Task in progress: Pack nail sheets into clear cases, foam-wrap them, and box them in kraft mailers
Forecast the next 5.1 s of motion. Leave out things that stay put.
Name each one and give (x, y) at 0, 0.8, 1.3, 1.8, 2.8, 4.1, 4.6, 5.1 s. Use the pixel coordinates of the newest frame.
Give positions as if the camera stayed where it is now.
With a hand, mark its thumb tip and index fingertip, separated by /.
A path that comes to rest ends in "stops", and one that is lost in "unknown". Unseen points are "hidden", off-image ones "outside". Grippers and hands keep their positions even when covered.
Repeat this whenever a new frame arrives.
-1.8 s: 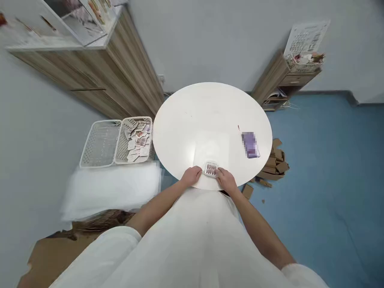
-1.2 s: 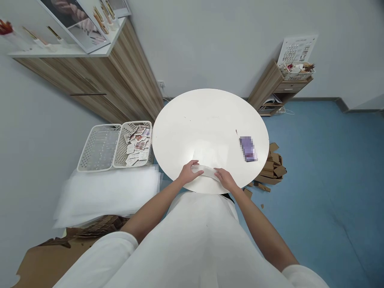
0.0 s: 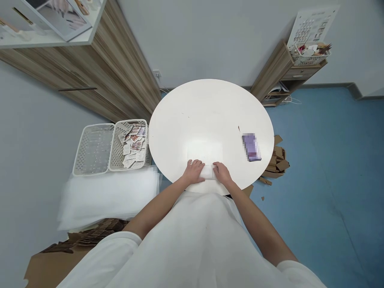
left hand: (204, 180)/(207, 167) (205, 185)/(205, 177) (192, 169)/(191, 171) (197, 174)/(198, 163) (211, 184)/(214, 170) (199, 176)/(197, 177) (202, 178)/(206, 178) (204, 184)/(206, 169)
right hand: (216, 169)/(213, 163) (210, 184)/(207, 177) (212, 166)/(211, 160) (222, 170)/(229, 162) (218, 175)/(218, 173) (207, 178)/(209, 168) (209, 173)/(207, 169) (207, 183)/(204, 169)

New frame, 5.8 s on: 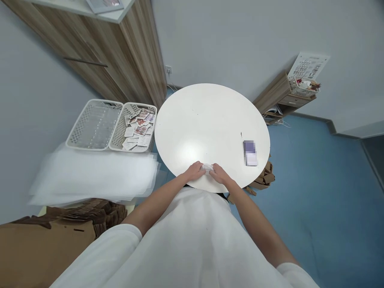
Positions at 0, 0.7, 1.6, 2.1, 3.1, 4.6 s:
white foam wrap: (207, 169) (206, 164) (188, 151) (164, 133) (163, 128) (163, 128)
kraft mailer box: (42, 252) (42, 252) (42, 252) (42, 252) (42, 252) outside
left hand: (205, 172)/(205, 170) (200, 168)/(197, 159) (186, 158)/(182, 153) (168, 144)/(163, 135) (170, 153)/(166, 144) (80, 273)/(67, 268)
right hand: (211, 171)/(209, 173) (214, 171)/(216, 164) (192, 158)/(195, 152) (166, 138)/(171, 133) (172, 150)/(177, 144) (86, 231)/(73, 221)

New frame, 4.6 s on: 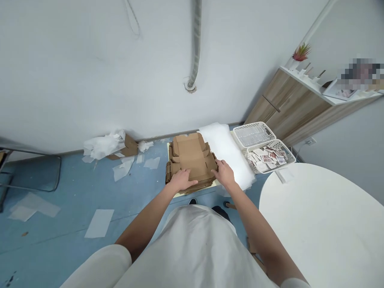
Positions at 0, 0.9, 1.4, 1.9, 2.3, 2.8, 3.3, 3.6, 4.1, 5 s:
kraft mailer box: (191, 158) (192, 157) (193, 156) (196, 157) (215, 152) (264, 173) (309, 236) (302, 243) (308, 242) (299, 239)
left hand: (197, 182)/(191, 171) (189, 175)/(188, 178) (186, 178)/(187, 179) (182, 172)/(176, 159) (189, 168)/(179, 152) (236, 184)/(239, 177) (285, 226)/(294, 221) (286, 227)/(289, 217) (289, 225)/(295, 210) (284, 237)/(293, 240)
right hand: (214, 170)/(215, 161) (199, 186)/(202, 186) (211, 163)/(216, 155) (220, 164)/(219, 152) (245, 170)/(247, 159) (293, 214)/(294, 204) outside outside outside (340, 264)/(340, 265)

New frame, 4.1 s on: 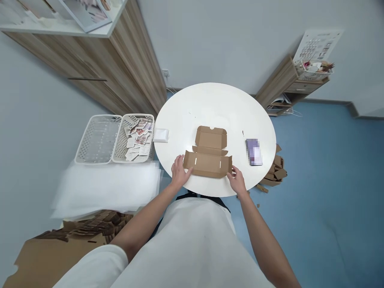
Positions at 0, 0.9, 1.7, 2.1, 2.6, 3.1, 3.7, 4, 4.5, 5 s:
kraft mailer box: (209, 154) (210, 152) (207, 157) (202, 161) (200, 164) (200, 164) (201, 163) (201, 162) (207, 161) (207, 162)
left hand: (191, 168)/(184, 155) (200, 174)/(204, 166) (200, 175)/(205, 157) (189, 182)/(182, 162) (183, 176)/(183, 169) (187, 174)/(184, 172) (192, 178)/(185, 163) (192, 184)/(191, 159) (199, 184)/(197, 159) (199, 185)/(196, 159)
right hand: (228, 174)/(232, 166) (223, 144)/(225, 141) (219, 161)/(224, 146) (212, 182)/(209, 161) (207, 184)/(206, 163) (204, 190)/(205, 165) (208, 186)/(206, 163) (207, 185)/(206, 162) (222, 172)/(223, 168) (220, 175)/(221, 174)

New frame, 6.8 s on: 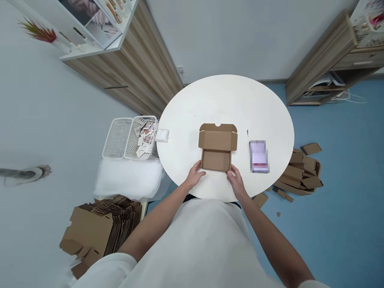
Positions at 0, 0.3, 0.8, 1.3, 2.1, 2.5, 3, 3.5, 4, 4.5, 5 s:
white foam wrap: (163, 135) (163, 135) (163, 135) (163, 135) (164, 136) (169, 147) (170, 147) (175, 154) (208, 158) (216, 159) (215, 159)
left hand: (204, 173)/(201, 159) (204, 174)/(202, 159) (195, 174)/(194, 159) (164, 153)/(161, 145) (166, 148)/(165, 139) (167, 156)/(166, 149) (167, 156)/(168, 148) (172, 158)/(173, 153) (204, 167)/(205, 159) (213, 168)/(214, 162) (214, 173)/(213, 165)
right hand: (230, 172)/(231, 165) (231, 172)/(232, 165) (225, 175)/(236, 168) (169, 155)/(175, 151) (160, 143)/(165, 139) (169, 152)/(179, 146) (168, 154)/(175, 147) (176, 160)/(180, 154) (213, 167)/(215, 158) (220, 168)/(222, 159) (218, 172)/(219, 165)

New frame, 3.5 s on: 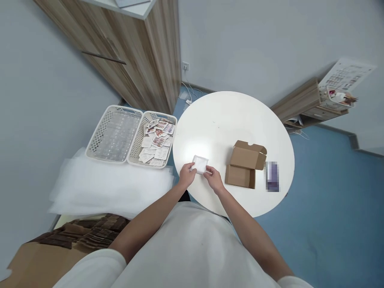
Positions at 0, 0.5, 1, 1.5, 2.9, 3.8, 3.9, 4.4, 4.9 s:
white foam wrap: (200, 165) (240, 175) (243, 175) (239, 175) (247, 176) hidden hidden hidden hidden
kraft mailer box: (245, 165) (245, 165) (245, 165) (245, 165) (247, 173) (242, 178) (241, 178) (239, 181) (233, 189)
left hand: (195, 169)/(195, 163) (236, 184)/(235, 176) (241, 185)/(240, 178) (239, 189)/(236, 181) (232, 159)/(235, 160) (236, 187)/(230, 175) (234, 188)/(228, 175) (228, 196)/(229, 179) (221, 189)/(221, 179)
right hand: (205, 173)/(205, 166) (246, 185)/(245, 175) (247, 186)/(246, 176) (241, 188)/(240, 181) (278, 167)/(261, 165) (255, 193)/(252, 184) (255, 194)/(253, 184) (246, 202)/(252, 186) (252, 200)/(249, 188)

